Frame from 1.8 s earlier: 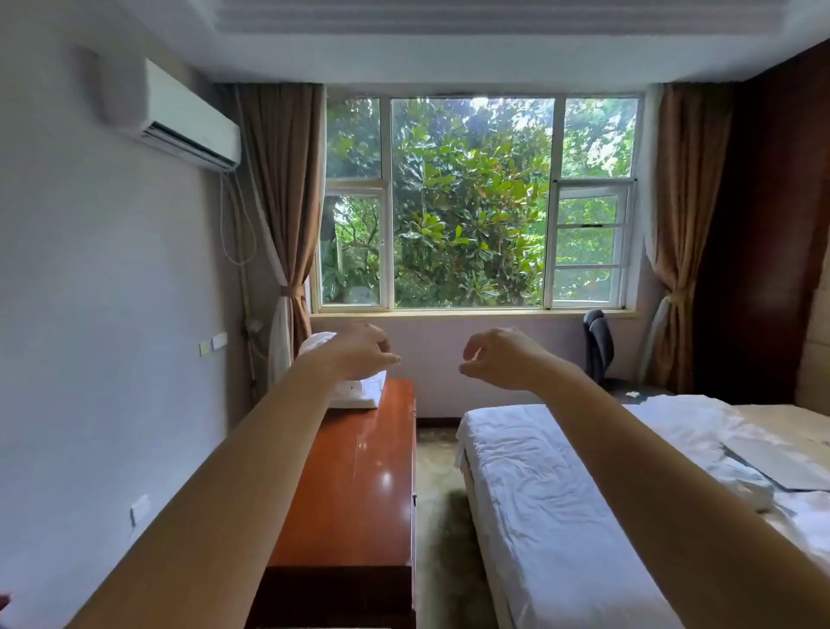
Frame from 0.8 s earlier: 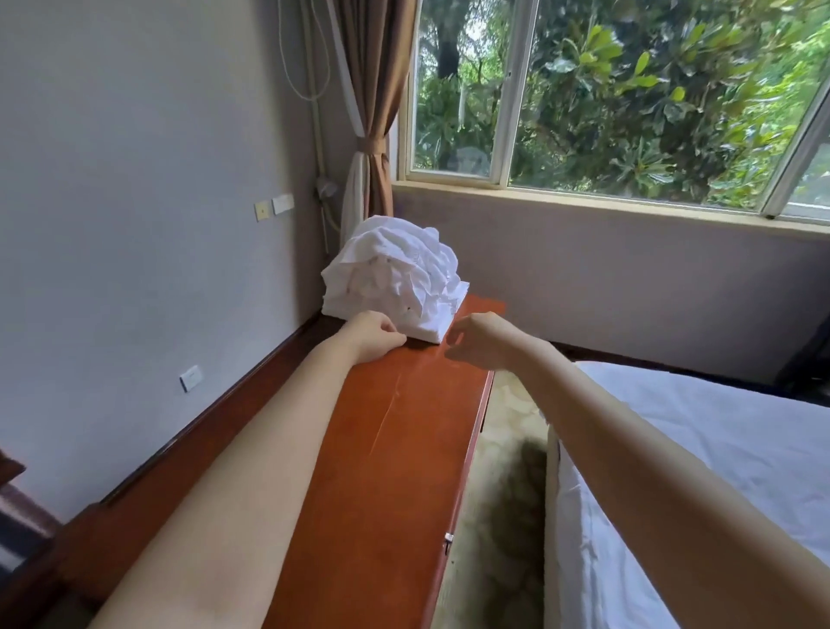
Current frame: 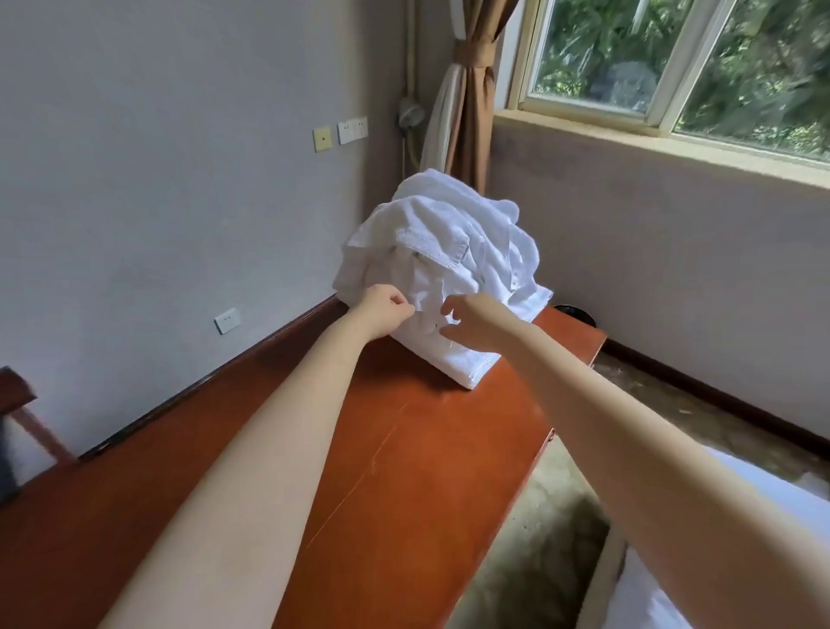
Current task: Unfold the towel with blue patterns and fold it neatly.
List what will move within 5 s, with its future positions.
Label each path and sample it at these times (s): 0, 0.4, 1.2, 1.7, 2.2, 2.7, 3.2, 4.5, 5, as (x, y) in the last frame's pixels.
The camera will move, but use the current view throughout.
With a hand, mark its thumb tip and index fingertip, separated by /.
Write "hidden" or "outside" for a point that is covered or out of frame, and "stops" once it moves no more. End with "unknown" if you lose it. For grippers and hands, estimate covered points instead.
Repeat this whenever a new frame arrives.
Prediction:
large bunch of white towels with red logos: (441, 233) (441, 233) (451, 229) (453, 230) (450, 236) (424, 253) (380, 345) (346, 371) (346, 371)
small bunch of white towels with red logo: hidden hidden hidden hidden hidden (471, 242) (471, 242) (455, 264) (465, 256)
left hand: (410, 303)/(408, 307) (417, 238)/(413, 235) (407, 190)/(391, 223) (413, 183)/(413, 187) (419, 216)/(391, 227) (370, 233)/(354, 233) (339, 343)/(324, 362) (467, 280)/(418, 275) (455, 267)/(438, 265)
right hand: (442, 325)/(441, 306) (455, 249)/(454, 222) (453, 206)/(457, 205) (460, 195)/(475, 173) (456, 211)/(451, 199) (412, 231)/(401, 213) (373, 350)/(349, 327) (470, 270)/(456, 237) (473, 249)/(464, 225)

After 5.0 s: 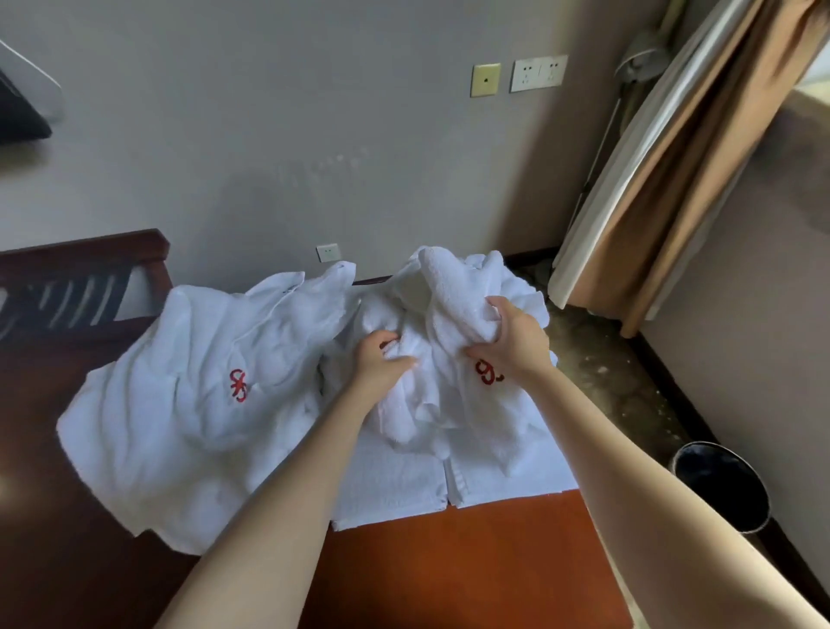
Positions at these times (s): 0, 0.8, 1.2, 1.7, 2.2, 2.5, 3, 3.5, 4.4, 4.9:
white towel with blue flower pattern: hidden hidden (375, 358) (375, 358) (380, 358) (362, 338) (289, 277) (143, 358) outside outside
small bunch of white towels with red logo: (447, 350) (196, 249) (218, 373) (228, 349) (235, 320) stops
left hand: (413, 361)/(399, 342) (85, 177)/(50, 138) (189, 367)/(164, 353) (266, 352)/(231, 300) (305, 376)/(290, 352) (298, 363)/(284, 345) (347, 301)/(334, 292) (168, 326)/(144, 297) outside outside
right hand: (463, 348)/(486, 299) (180, 204)/(238, 133) (239, 420)/(260, 360) (331, 339)/(348, 300) (395, 363)/(400, 324) (376, 314)/(400, 288) (304, 193)/(318, 167) (200, 364)/(214, 311) (0, 286)/(37, 235) outside

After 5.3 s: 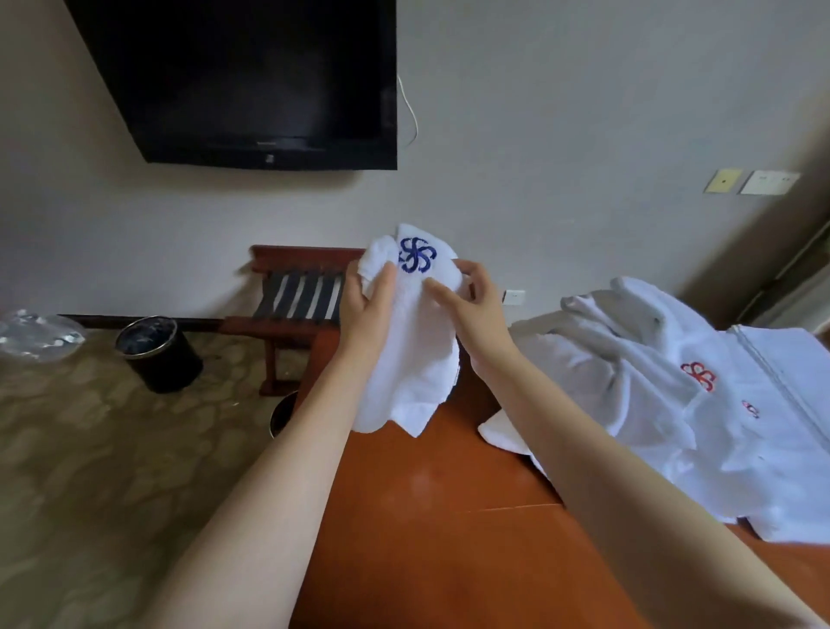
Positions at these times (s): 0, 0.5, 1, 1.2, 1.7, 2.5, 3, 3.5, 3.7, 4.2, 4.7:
white towel with blue flower pattern: (412, 331) (353, 405) (347, 444) (351, 447) (347, 421) (338, 494) (356, 503) (334, 503) (331, 501) (328, 463) (326, 416)
left hand: (392, 264)/(378, 254) (317, 376)/(319, 372) (332, 453)/(325, 432) (335, 446)/(330, 429) (369, 389)/(359, 360) (347, 430)/(329, 451) (343, 495)/(339, 468) (336, 420)/(353, 408) (348, 424)/(393, 401) (336, 346)/(330, 341) (304, 298)/(288, 305)
right hand: (427, 279)/(445, 264) (374, 375)/(379, 355) (367, 405)/(383, 390) (354, 414)/(394, 398) (368, 366)/(360, 359) (354, 489)/(352, 489) (375, 499)/(411, 480) (373, 454)/(381, 453) (373, 426)/(374, 419) (384, 431)/(399, 438) (417, 313)/(416, 328)

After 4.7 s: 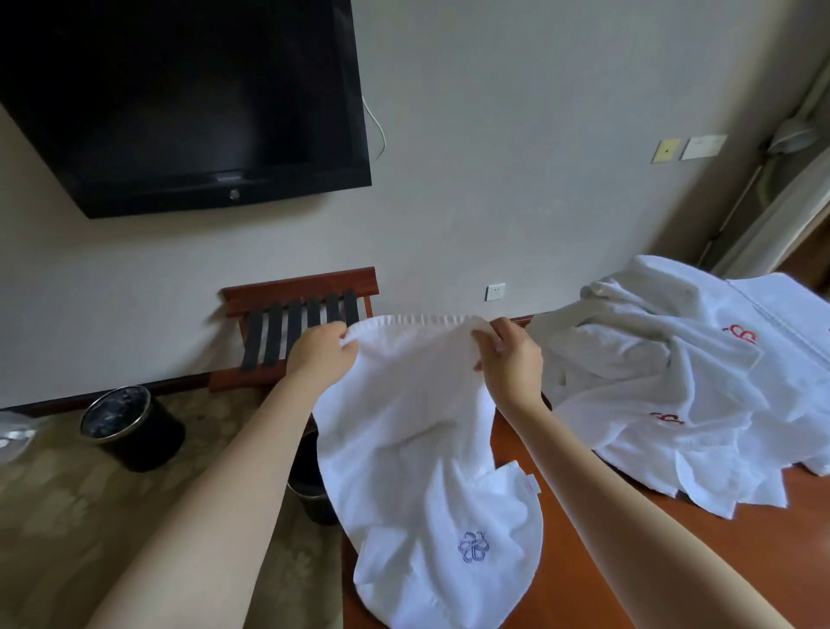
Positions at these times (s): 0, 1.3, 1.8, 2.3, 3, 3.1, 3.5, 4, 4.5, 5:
white towel with blue flower pattern: (421, 467) (424, 467) (429, 471) (434, 486) (451, 513) (448, 510) (433, 517) (450, 510) (440, 479) (452, 489)
left hand: (345, 341)/(334, 352) (388, 366)/(388, 371) (433, 516)/(415, 515) (451, 587)/(412, 531) (438, 605)/(411, 562) (440, 618)/(409, 553) (389, 555)/(378, 546) (434, 443)/(426, 437) (440, 422)/(428, 415) (468, 440)/(457, 433)
right hand: (482, 333)/(485, 350) (437, 359)/(432, 350) (484, 486)/(482, 473) (552, 533)/(559, 527) (508, 592)/(498, 546) (505, 587)/(498, 546) (468, 562)/(469, 556) (481, 433)/(481, 426) (472, 407)/(476, 412) (515, 420)/(531, 404)

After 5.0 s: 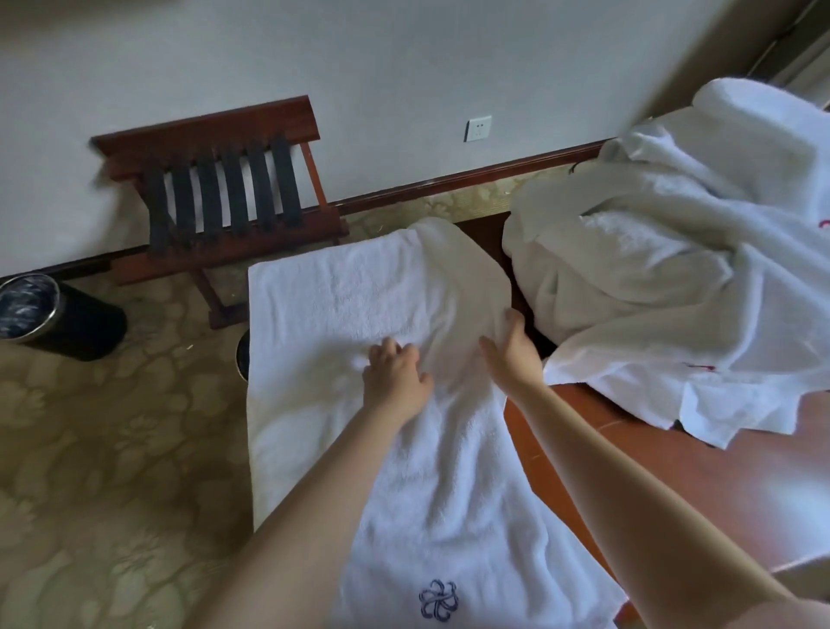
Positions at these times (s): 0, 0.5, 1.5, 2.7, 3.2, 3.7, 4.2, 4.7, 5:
white towel with blue flower pattern: (402, 428) (419, 451) (405, 464) (411, 460) (416, 445) (417, 405) (406, 368) stops
left hand: (423, 370)/(410, 358) (457, 433)/(436, 413) (330, 611)/(311, 579) (435, 449)/(424, 416) (447, 389)/(442, 357) (403, 322)/(398, 298) (388, 276)/(389, 271) (378, 279)/(381, 265) (407, 292)/(403, 260)
right hand: (485, 339)/(507, 315) (562, 382)/(557, 377) (393, 547)/(381, 510) (502, 394)/(521, 353) (517, 366)/(538, 357) (459, 257)/(480, 239) (432, 256)/(421, 252) (424, 231)/(422, 223) (457, 195)/(458, 170)

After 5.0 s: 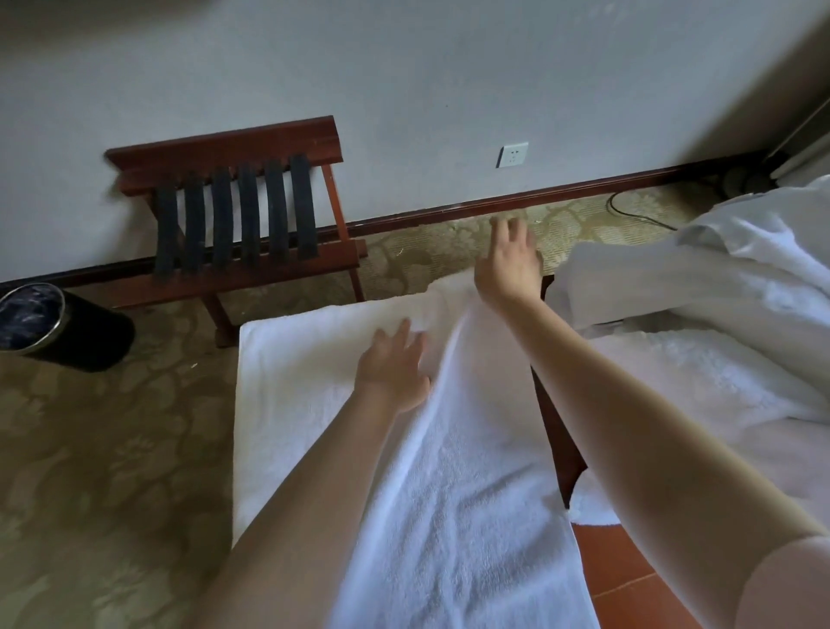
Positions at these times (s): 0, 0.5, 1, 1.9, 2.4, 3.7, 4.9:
white towel with blue flower pattern: (415, 460) (413, 508) (429, 561) outside outside outside (400, 395)
left hand: (425, 368)/(422, 326) (384, 472)/(381, 453) (419, 562)/(401, 500) outside outside outside/(167, 618) (282, 296)/(267, 275)
right hand: (491, 257)/(496, 228) (459, 477)/(464, 431) (497, 497)/(506, 448) outside outside (614, 572)/(598, 549) (491, 264)/(494, 250)

